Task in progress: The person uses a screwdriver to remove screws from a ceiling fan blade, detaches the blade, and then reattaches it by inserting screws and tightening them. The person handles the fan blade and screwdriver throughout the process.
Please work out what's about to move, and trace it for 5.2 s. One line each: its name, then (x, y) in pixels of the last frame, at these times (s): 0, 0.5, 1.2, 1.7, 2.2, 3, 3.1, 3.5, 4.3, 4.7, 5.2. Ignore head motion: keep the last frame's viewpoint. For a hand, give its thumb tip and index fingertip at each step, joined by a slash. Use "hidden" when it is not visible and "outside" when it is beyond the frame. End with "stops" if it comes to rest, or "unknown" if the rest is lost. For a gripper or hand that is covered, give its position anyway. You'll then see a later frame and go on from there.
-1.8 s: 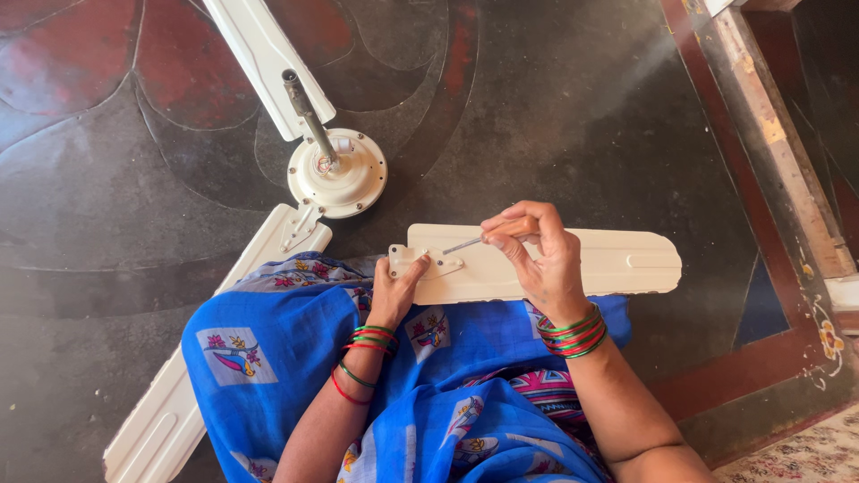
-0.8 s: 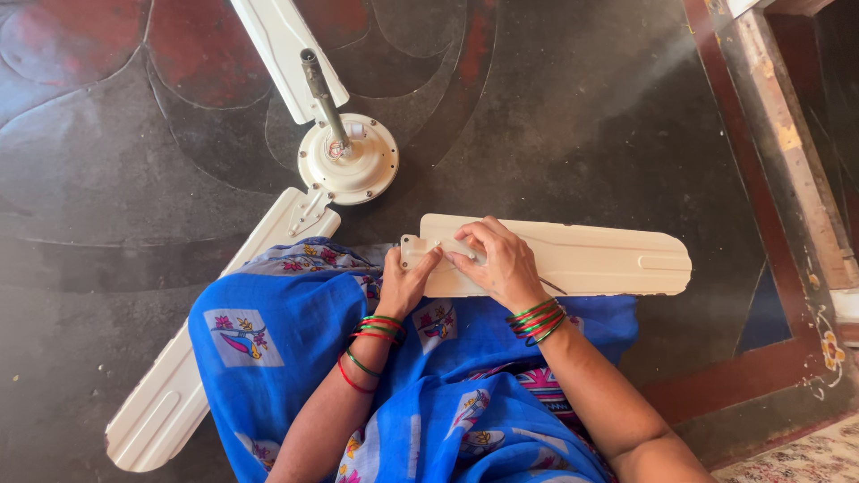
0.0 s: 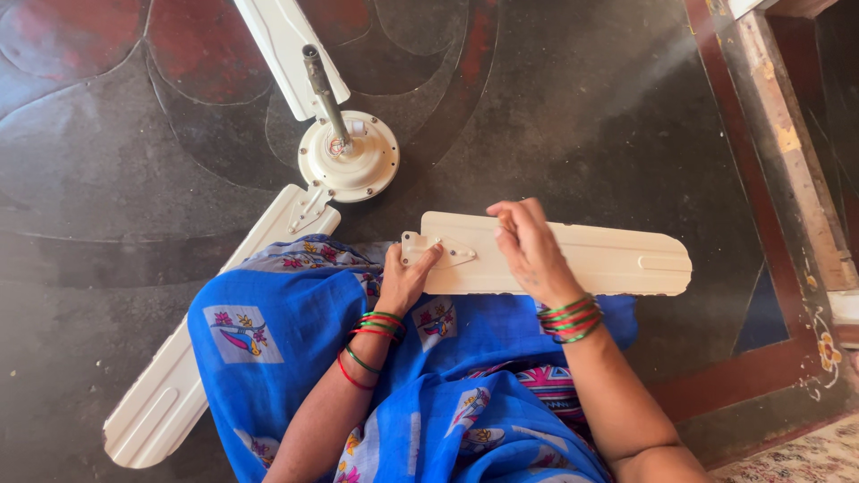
orange-handled screwdriver: (507, 224) (507, 235) (518, 239) (504, 245) (491, 240) (487, 245) (487, 245) (483, 244) stops
right hand: (493, 229)/(490, 212) (511, 244)/(520, 220) (502, 249)/(502, 214) (514, 249)/(523, 225) (500, 243)/(506, 216) (502, 248)/(496, 222) (502, 249)/(498, 223) (502, 245)/(491, 221) (481, 246)/(483, 227) (491, 247)/(479, 232) (478, 240)/(483, 226)

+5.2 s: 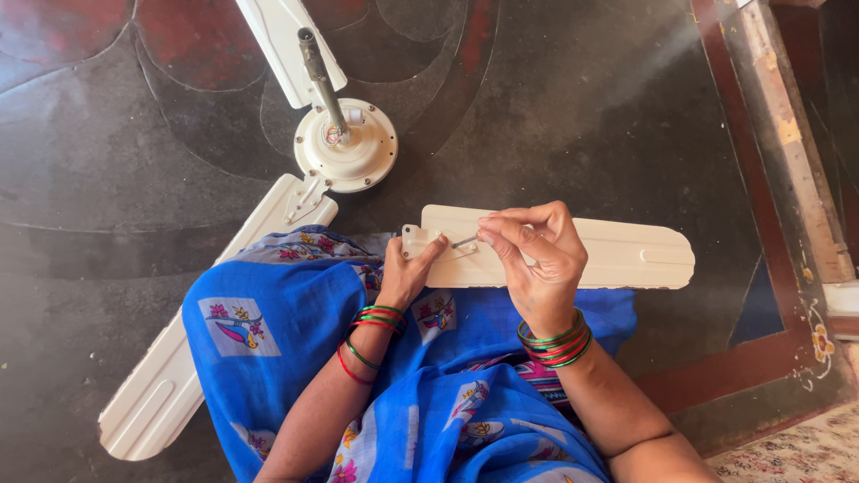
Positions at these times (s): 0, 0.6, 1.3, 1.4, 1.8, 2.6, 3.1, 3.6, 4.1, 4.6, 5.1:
right hand: (482, 231)/(488, 217) (492, 236)/(486, 215) (481, 225)/(492, 197) (484, 224)/(488, 199) (497, 229)/(481, 206) (489, 225)/(488, 200) (473, 235)/(486, 205) (489, 236)/(478, 224) (488, 241)/(474, 225) (486, 232)/(490, 216) (495, 241)/(481, 228)

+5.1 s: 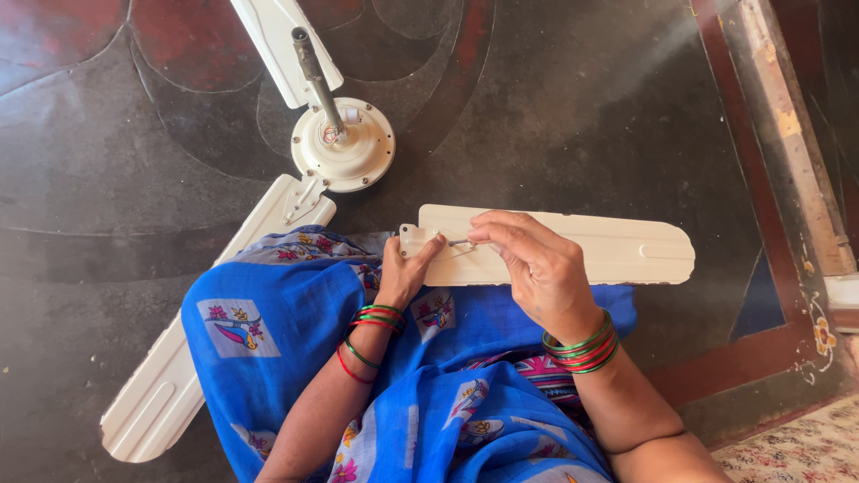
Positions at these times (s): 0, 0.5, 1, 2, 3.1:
right hand: (492, 238)/(478, 226) (474, 232)/(486, 219) (495, 219)/(474, 183) (480, 232)/(465, 196) (486, 235)/(486, 208)

